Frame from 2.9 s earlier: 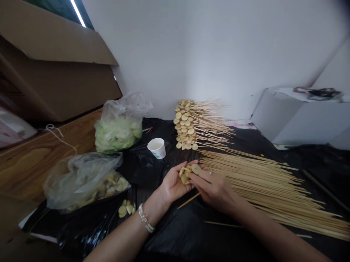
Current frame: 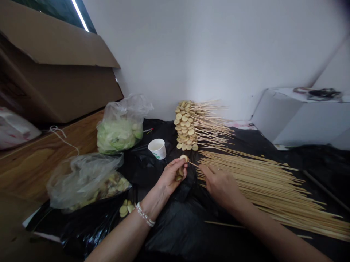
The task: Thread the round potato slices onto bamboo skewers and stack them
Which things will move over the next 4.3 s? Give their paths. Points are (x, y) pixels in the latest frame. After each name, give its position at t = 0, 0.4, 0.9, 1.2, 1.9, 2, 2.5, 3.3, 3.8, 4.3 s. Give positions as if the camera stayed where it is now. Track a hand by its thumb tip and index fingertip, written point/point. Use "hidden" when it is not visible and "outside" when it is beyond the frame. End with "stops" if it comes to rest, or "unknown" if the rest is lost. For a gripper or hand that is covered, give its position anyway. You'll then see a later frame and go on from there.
left hand: (185, 159)/(184, 159) (185, 158)/(185, 159) (187, 158)/(187, 162) (188, 159)/(188, 163) (191, 161)/(192, 166) (192, 161)/(192, 165) (186, 157)/(187, 161) (190, 160)/(191, 163) (192, 160)/(192, 165) (190, 159)/(192, 163)
right hand: (208, 175)/(199, 167) (206, 172)/(200, 167) (209, 174)/(204, 177) (208, 174)/(204, 177) (207, 175)/(203, 178) (207, 175)/(203, 178) (205, 173)/(202, 175) (208, 174)/(203, 178) (208, 174)/(202, 179) (202, 170)/(202, 176)

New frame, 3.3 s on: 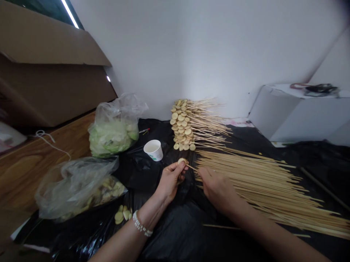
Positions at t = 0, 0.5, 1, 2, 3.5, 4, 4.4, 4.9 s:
round potato slice: (183, 162) (184, 164) (185, 163) (187, 165) (188, 166) (189, 165) (186, 171) (187, 173)
left hand: (187, 163)/(188, 166) (189, 163)/(189, 168) (187, 162)/(189, 165) (191, 164)/(193, 168) (187, 166)/(196, 162) (181, 161)/(196, 164) stops
right hand: (205, 176)/(201, 181) (206, 176)/(200, 181) (200, 172)/(200, 179) (198, 173)/(200, 183) (194, 176)/(193, 178) (197, 173)/(191, 171) (194, 177)/(192, 176) (192, 177)/(193, 177)

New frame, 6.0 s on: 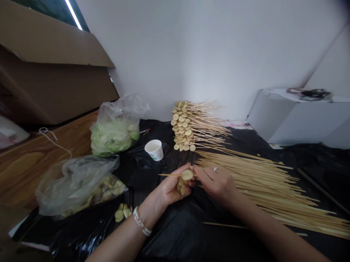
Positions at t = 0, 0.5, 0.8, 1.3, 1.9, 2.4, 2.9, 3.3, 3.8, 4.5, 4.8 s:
bamboo skewer: (195, 175) (202, 169) (200, 168) (201, 166) (201, 166) (201, 166) (201, 167) (200, 169) (199, 172) (206, 166) (205, 167)
round potato slice: (187, 175) (193, 168) (192, 167) (195, 164) (195, 164) (196, 164) (195, 165) (194, 167) (193, 169) (199, 164) (198, 165)
round potato slice: (191, 168) (180, 159) (177, 159) (173, 157) (173, 156) (172, 156) (172, 157) stops
handful of potato slices: (182, 186) (175, 178) (173, 175) (171, 172) (171, 173) (171, 173) (171, 175) (172, 176) (174, 177) (172, 172) (172, 173)
left hand: (189, 165)/(191, 171) (182, 162)/(181, 159) (178, 160)/(177, 159) (173, 157)/(172, 156) (173, 158)/(172, 155) (172, 156)/(172, 155) (174, 157)/(173, 156) (175, 158)/(175, 158) (179, 158)/(177, 159) (173, 158)/(173, 156) (176, 159)/(175, 156)
right hand: (199, 176)/(193, 168) (202, 166)/(202, 161) (199, 172)/(198, 169) (205, 168)/(200, 170) (206, 168)/(200, 170) (206, 168)/(201, 169) (206, 169)/(200, 171) (207, 173)/(201, 171) (204, 175)/(201, 177) (209, 167)/(207, 173) (208, 168)/(206, 174)

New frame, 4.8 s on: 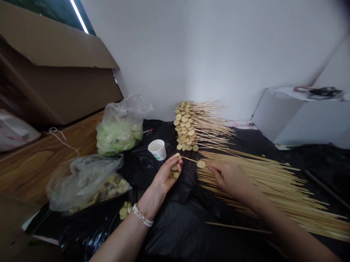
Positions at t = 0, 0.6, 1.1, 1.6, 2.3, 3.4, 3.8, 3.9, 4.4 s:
bamboo skewer: (208, 167) (206, 168) (205, 170) (206, 168) (204, 168) (204, 171) stops
round potato slice: (178, 156) (177, 156) (177, 158) (178, 157) (177, 157) (178, 158) (179, 158) (179, 158) (185, 163)
left hand: (178, 158)/(178, 155) (177, 158)/(177, 155) (181, 158)/(178, 159) (178, 156)/(178, 158) (181, 158)/(178, 160) (183, 158)/(180, 161) (184, 159)/(182, 162) (184, 159)/(182, 162) (190, 163)/(188, 165)
right hand: (211, 168)/(209, 174) (211, 169)/(208, 174) (211, 173)/(207, 176) (209, 169)/(208, 175) (212, 175)/(205, 174) (205, 173)/(204, 179) (205, 173)/(204, 180) (204, 173)/(203, 180) (203, 173)/(201, 179)

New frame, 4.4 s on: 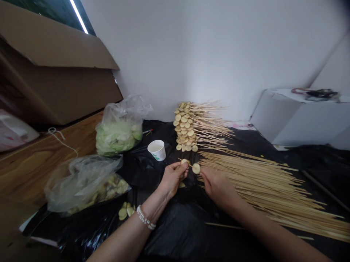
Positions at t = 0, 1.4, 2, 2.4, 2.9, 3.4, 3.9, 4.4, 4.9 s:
bamboo skewer: (202, 172) (206, 165) (202, 165) (200, 168) (201, 168) (203, 165) stops
round potato slice: (196, 168) (200, 162) (195, 162) (193, 164) (195, 164) (197, 162) (201, 159) (201, 158) (200, 164)
round potato slice: (185, 163) (192, 158) (187, 157) (185, 159) (186, 159) (189, 157) (193, 153) (193, 152) (191, 160)
round potato slice: hidden hidden hidden hidden (192, 174) (194, 173) (196, 170) (193, 168) (179, 157)
handful of potato slices: hidden (176, 174) (185, 176) (187, 178) (189, 180) (189, 180) (189, 181) (185, 180) (174, 172)
small wedge-shaped potato slice: (182, 186) (184, 181) (193, 167) hidden hidden hidden hidden hidden hidden
left hand: (190, 163)/(188, 166) (187, 181)/(186, 180) (191, 171)/(194, 164) (186, 162)/(198, 164) (187, 163)/(197, 166) (189, 162)/(200, 168) (191, 165)/(198, 168) (193, 169)/(192, 166) (179, 159)/(178, 157)
right hand: (203, 174)/(200, 179) (207, 168)/(204, 170) (205, 169)/(200, 164) (198, 177)/(193, 173) (199, 175)/(195, 175) (201, 171)/(201, 176) (201, 171)/(201, 174) (203, 170)/(204, 174) (206, 168)/(203, 169)

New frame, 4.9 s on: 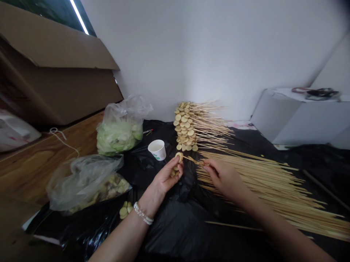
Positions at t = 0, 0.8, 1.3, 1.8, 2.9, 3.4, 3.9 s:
right hand: (206, 167)/(203, 168) (208, 168)/(209, 176) (208, 168)/(208, 175) (208, 168)/(206, 173) (208, 168)/(204, 170) (210, 173)/(205, 174) (209, 171)/(203, 173)

